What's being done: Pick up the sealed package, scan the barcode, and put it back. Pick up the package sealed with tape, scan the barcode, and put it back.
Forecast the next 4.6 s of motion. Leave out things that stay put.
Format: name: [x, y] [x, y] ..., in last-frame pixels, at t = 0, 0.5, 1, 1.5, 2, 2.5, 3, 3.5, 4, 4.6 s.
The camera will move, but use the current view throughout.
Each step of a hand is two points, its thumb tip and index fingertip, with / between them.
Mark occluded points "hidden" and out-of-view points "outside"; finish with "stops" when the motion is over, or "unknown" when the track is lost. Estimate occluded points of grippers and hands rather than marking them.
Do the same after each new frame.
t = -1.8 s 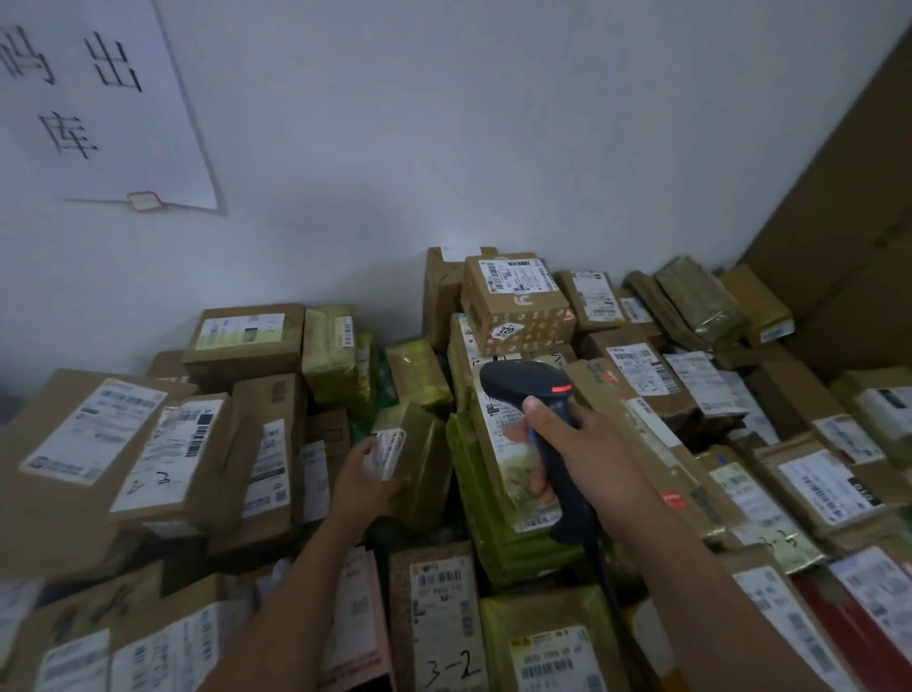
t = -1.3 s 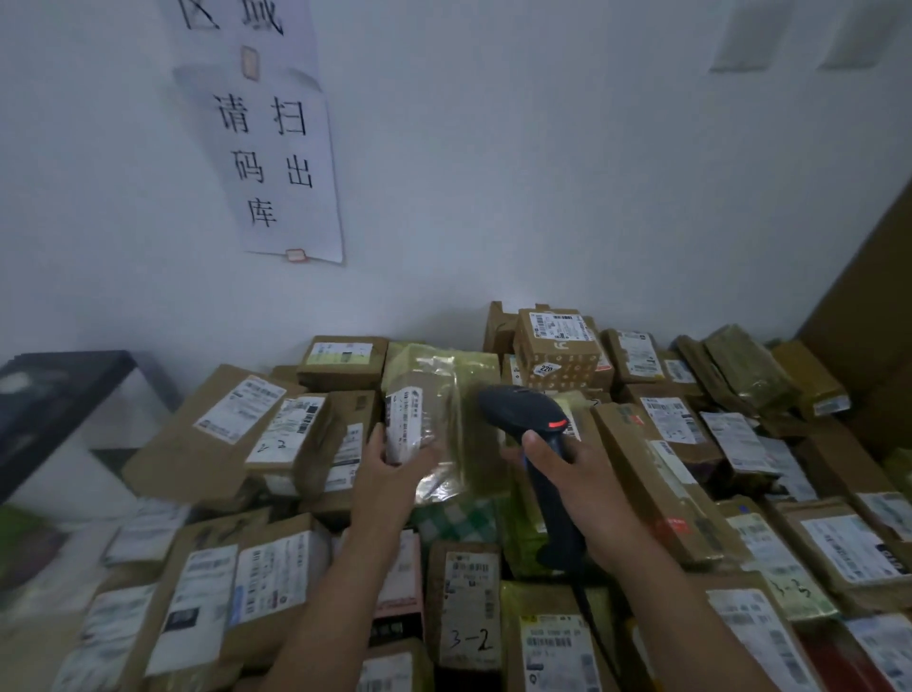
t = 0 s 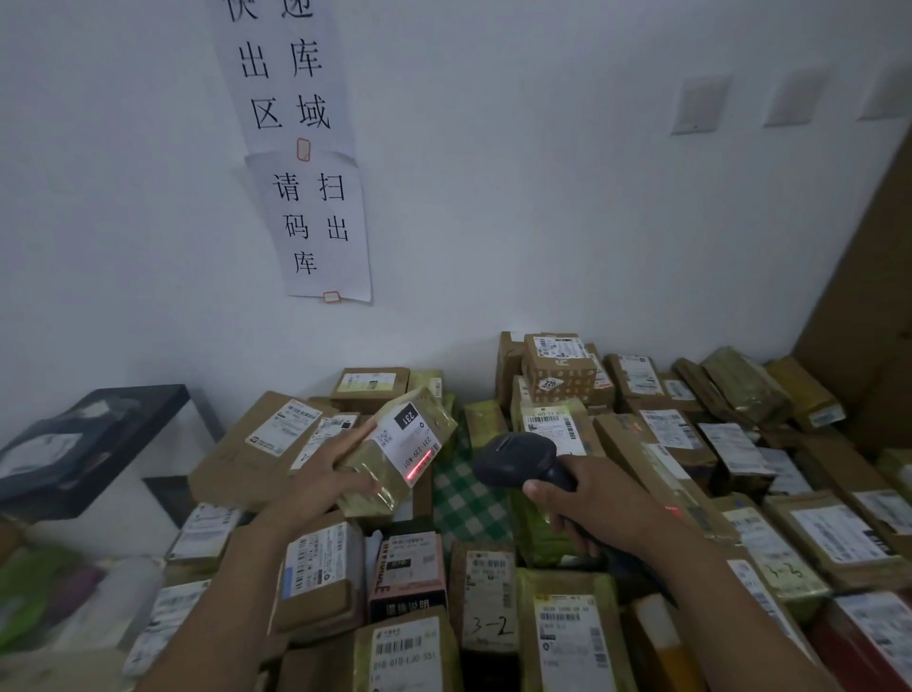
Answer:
black handheld barcode scanner: [549, 482] [569, 442] [575, 404] [565, 412] [566, 410] [579, 513] [579, 575] [576, 594] [563, 602] [552, 531]
small tape-wrapped tan package: [398, 451] [420, 434] [457, 451] [475, 477] [481, 484] [478, 495] stops
brown printed box marked 3-2: [486, 599] [486, 599] [486, 599] [486, 599] [486, 599] [486, 599] [493, 646] [496, 647] [490, 644] [468, 524]
left hand: [380, 490]/[379, 421] [409, 477]/[395, 417] [479, 473]/[447, 438] [499, 510]/[482, 469] [488, 509]/[484, 493] [486, 587]/[482, 536] [498, 619]/[493, 579] [496, 615]/[500, 571] [482, 618]/[499, 573] [447, 471]/[434, 456]
right hand: [525, 481]/[541, 498] [547, 433]/[552, 455] [557, 386]/[556, 408] [546, 397]/[546, 412] [549, 392]/[548, 414] [558, 498]/[559, 515] [561, 564]/[559, 568] [555, 574]/[558, 590] [546, 575]/[548, 607] [538, 518]/[529, 519]

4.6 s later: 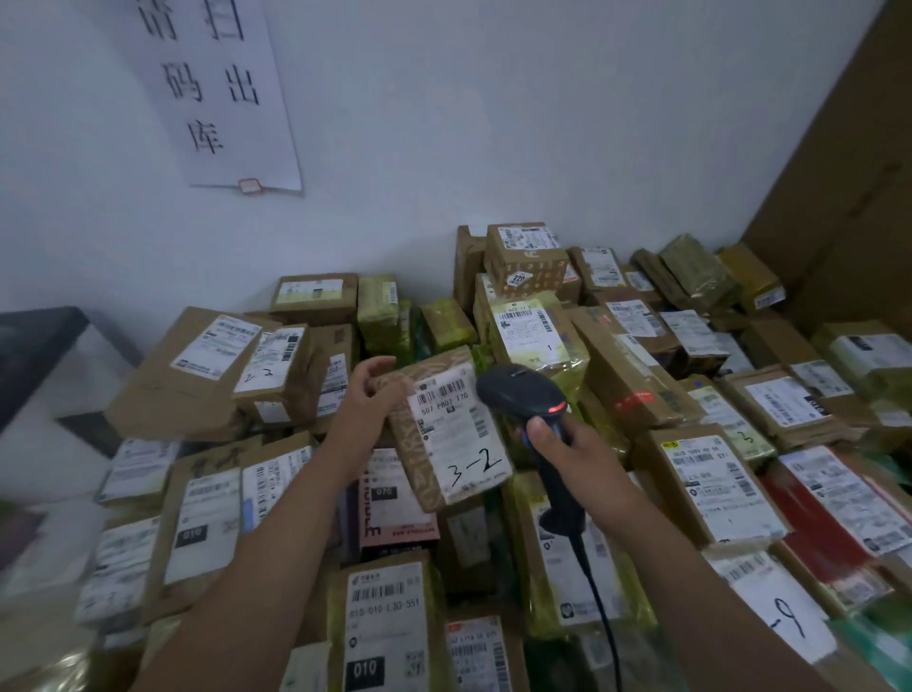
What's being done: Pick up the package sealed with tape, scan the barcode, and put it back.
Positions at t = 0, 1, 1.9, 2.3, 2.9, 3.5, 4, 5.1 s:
black handheld barcode scanner: [543, 427] [607, 484] [706, 458] [682, 491] [582, 594] [542, 624] [547, 615] [723, 642]
brown printed box marked 3-2: [447, 429] [370, 481] [551, 507] [607, 505] stops
yellow-taped package with 010 label: [385, 625] [385, 625] [385, 625] [385, 625] [391, 657] [401, 604] [300, 604] [513, 660]
left hand: [420, 377]/[401, 363] [381, 493]/[261, 422] [531, 499]/[493, 462] [579, 484]/[554, 480] [463, 655]/[336, 615] outside/[340, 578] [351, 678]/[207, 602] outside/[462, 641]
right hand: [527, 415]/[517, 418] [580, 457]/[586, 512] [692, 423]/[661, 471] [651, 478]/[643, 505] [549, 603]/[563, 620] [511, 622]/[492, 594] [512, 604]/[510, 626] [693, 613]/[677, 657]

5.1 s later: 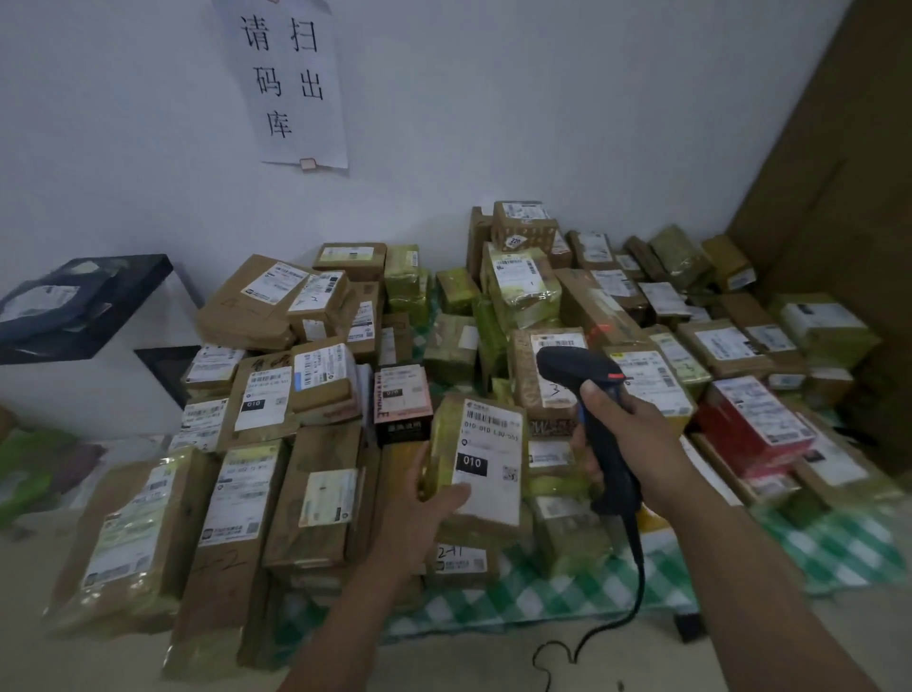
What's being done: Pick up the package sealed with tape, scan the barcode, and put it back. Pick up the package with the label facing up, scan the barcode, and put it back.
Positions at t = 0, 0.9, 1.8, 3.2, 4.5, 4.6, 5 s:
black handheld barcode scanner: [598, 404] [708, 376] [546, 427] [499, 466] [590, 454] [625, 418] [718, 363]
yellow-taped package with 010 label: [480, 464] [590, 334] [617, 356] stops
orange-brown box with paw print: [400, 478] [400, 478] [409, 492] [385, 454] [418, 462] [442, 423] [577, 316]
left hand: [466, 492]/[446, 445] [566, 351]/[546, 336] [445, 475]/[424, 463] [396, 490]/[351, 456] [375, 470]/[354, 443] [394, 436]/[374, 411] [548, 322]/[525, 301]
right hand: [579, 382]/[574, 422] [690, 355]/[674, 381] [528, 426]/[533, 444] [474, 473]/[478, 472] [564, 459]/[576, 476] [598, 419]/[607, 449] [692, 348]/[691, 382]

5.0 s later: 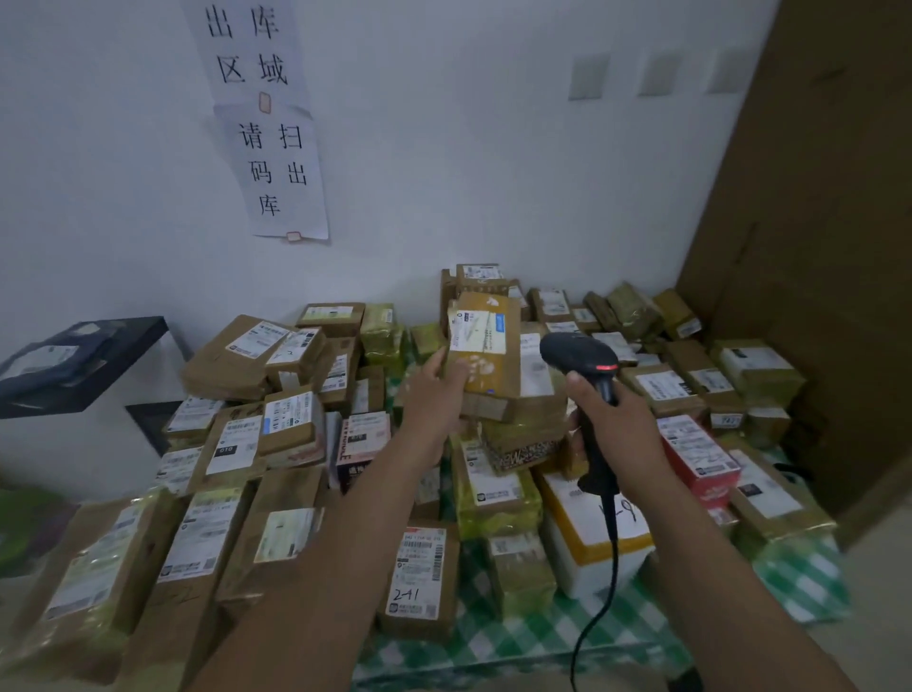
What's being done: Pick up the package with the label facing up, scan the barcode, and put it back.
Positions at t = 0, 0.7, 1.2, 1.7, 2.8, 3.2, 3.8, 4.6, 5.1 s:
black handheld barcode scanner: [593, 388] [592, 383] [556, 471] [518, 526] [448, 530] [452, 562] [477, 569] [524, 497] [473, 447]
orange-brown box with paw print: [482, 352] [519, 350] [506, 350] stops
brown box marked 2-11: [419, 578] [419, 578] [419, 578] [426, 570] [365, 538] [329, 554] [346, 562] [442, 577] [449, 595]
narrow brown box with small label: [428, 488] [428, 488] [428, 488] [428, 488] [428, 488] [428, 488] [428, 488] [428, 488] [419, 472]
left hand: [461, 359]/[448, 343] [498, 348]/[506, 375] [457, 384]/[446, 371] [457, 557]/[424, 527] [355, 577]/[334, 529] [326, 580]/[290, 514] [336, 592]/[302, 527] [432, 597]/[426, 593] [435, 508]/[424, 500]
right hand: [571, 376]/[576, 406] [564, 376]/[577, 408] [533, 472]/[546, 495] [498, 530]/[514, 544] [423, 532]/[426, 545] [432, 584]/[433, 557] [454, 591]/[456, 569] [505, 501]/[520, 521] [456, 451]/[469, 457]

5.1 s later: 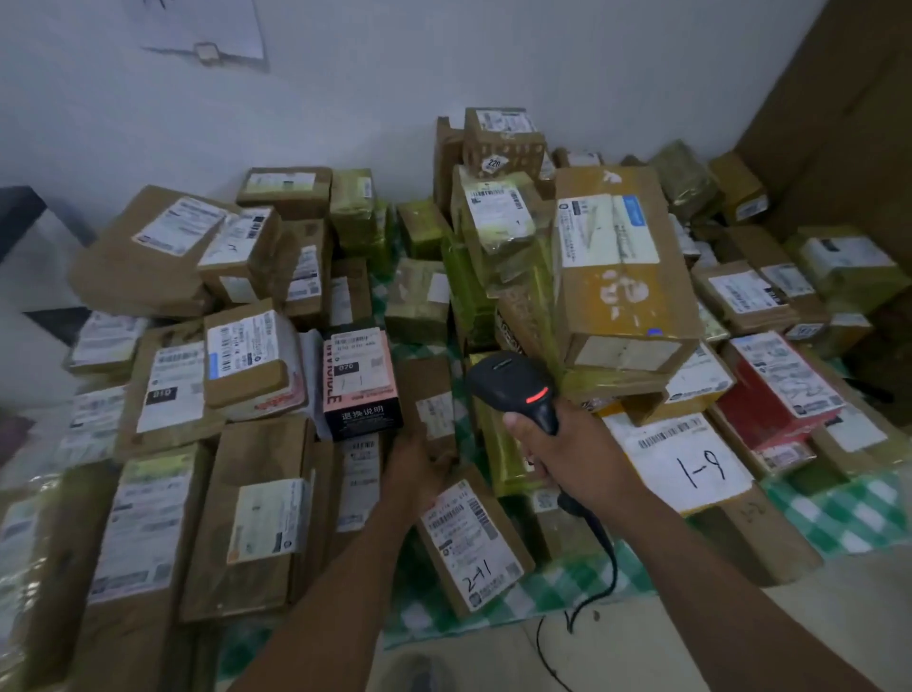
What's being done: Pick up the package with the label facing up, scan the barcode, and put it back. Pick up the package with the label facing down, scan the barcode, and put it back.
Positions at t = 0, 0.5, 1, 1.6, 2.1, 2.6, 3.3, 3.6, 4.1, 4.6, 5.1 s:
black handheld barcode scanner: [530, 410] [518, 407] [514, 436] [507, 492] [510, 563] [523, 527] [537, 420] [538, 421] [491, 391] [485, 385] [454, 407]
narrow brown box with small label: [429, 407] [427, 405] [438, 438] [360, 481] [308, 536] [337, 505] [443, 413] [446, 417] [444, 433] stops
pink and black box: [361, 381] [361, 381] [361, 381] [361, 381] [361, 381] [361, 381] [361, 381] [361, 381] [355, 371] [363, 364] [362, 433]
left hand: [455, 456]/[439, 444] [467, 445]/[409, 414] [472, 471]/[429, 449] [312, 504]/[281, 476] [245, 550]/[212, 530] [283, 512]/[257, 499] [427, 439]/[426, 420] [434, 455]/[429, 429] [395, 407]/[353, 376] [404, 388]/[340, 359] [354, 439]/[351, 423]
right hand: [503, 414]/[525, 425] [496, 411]/[516, 433] [490, 440]/[507, 458] [484, 519]/[496, 511] [483, 586]/[511, 596] [500, 549]/[517, 557] [510, 423]/[524, 435] [511, 427]/[531, 447] [465, 389]/[490, 420] [458, 382]/[473, 417] [431, 401]/[426, 411]

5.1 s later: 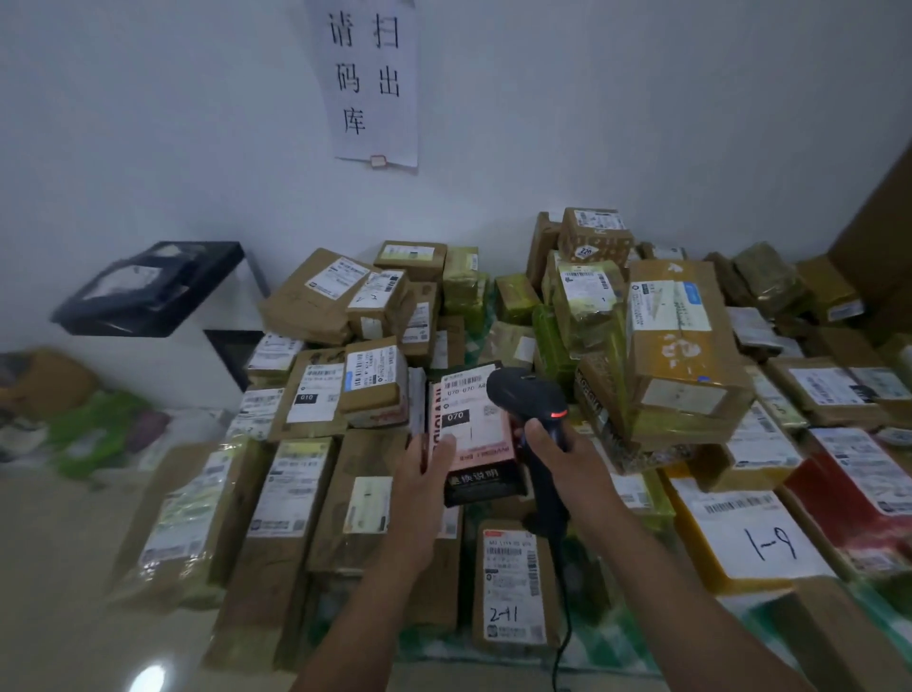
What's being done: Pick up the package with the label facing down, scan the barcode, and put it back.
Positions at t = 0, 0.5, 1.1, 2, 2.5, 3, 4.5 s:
black handheld barcode scanner: [543, 428] [574, 452] [577, 480] [588, 416] [571, 422] [484, 392] [538, 418]
pink and black box: [475, 432] [433, 456] [399, 461] [514, 452] [522, 460] [514, 466] [514, 466]
small brown box with blue-striped label: [372, 377] [372, 377] [372, 377] [372, 377] [372, 377] [368, 367] [403, 405]
left hand: [461, 442]/[456, 433] [455, 506]/[408, 444] [422, 505]/[356, 450] [505, 448]/[484, 431] [497, 451]/[498, 430] [404, 395]/[349, 371] [393, 441]/[365, 383]
right hand: [525, 420]/[520, 428] [553, 435]/[546, 469] [556, 453]/[560, 508] [566, 404]/[577, 450] [550, 414]/[560, 452] [466, 384]/[480, 419] [519, 409]/[524, 436]

